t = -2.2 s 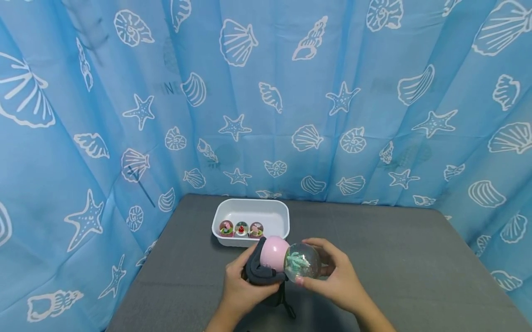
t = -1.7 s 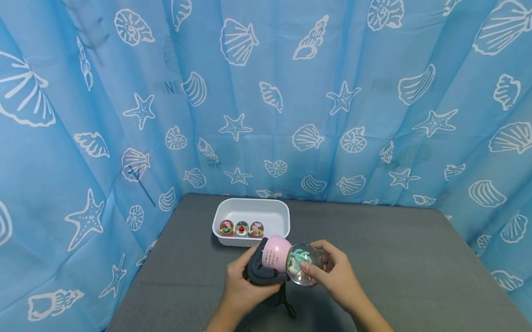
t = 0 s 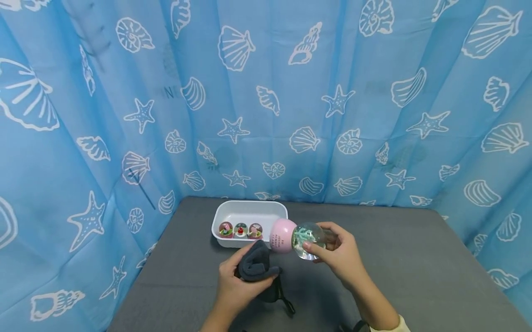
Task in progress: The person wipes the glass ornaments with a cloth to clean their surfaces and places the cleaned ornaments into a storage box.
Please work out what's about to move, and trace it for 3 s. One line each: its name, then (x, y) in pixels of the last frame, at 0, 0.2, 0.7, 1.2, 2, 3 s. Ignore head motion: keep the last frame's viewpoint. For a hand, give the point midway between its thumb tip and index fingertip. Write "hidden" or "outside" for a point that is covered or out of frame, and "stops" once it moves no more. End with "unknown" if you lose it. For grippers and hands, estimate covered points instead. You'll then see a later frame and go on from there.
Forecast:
snow globe with pink base: (298, 239) (295, 233) (283, 212) (275, 207) (275, 213) (272, 218)
dark gray cleaning cloth: (258, 267) (252, 268) (232, 270) (219, 275) (238, 282) (239, 294)
left hand: (272, 258) (266, 258) (247, 260) (237, 263) (253, 278) (254, 295)
right hand: (313, 236) (310, 229) (295, 206) (283, 202) (278, 207) (273, 210)

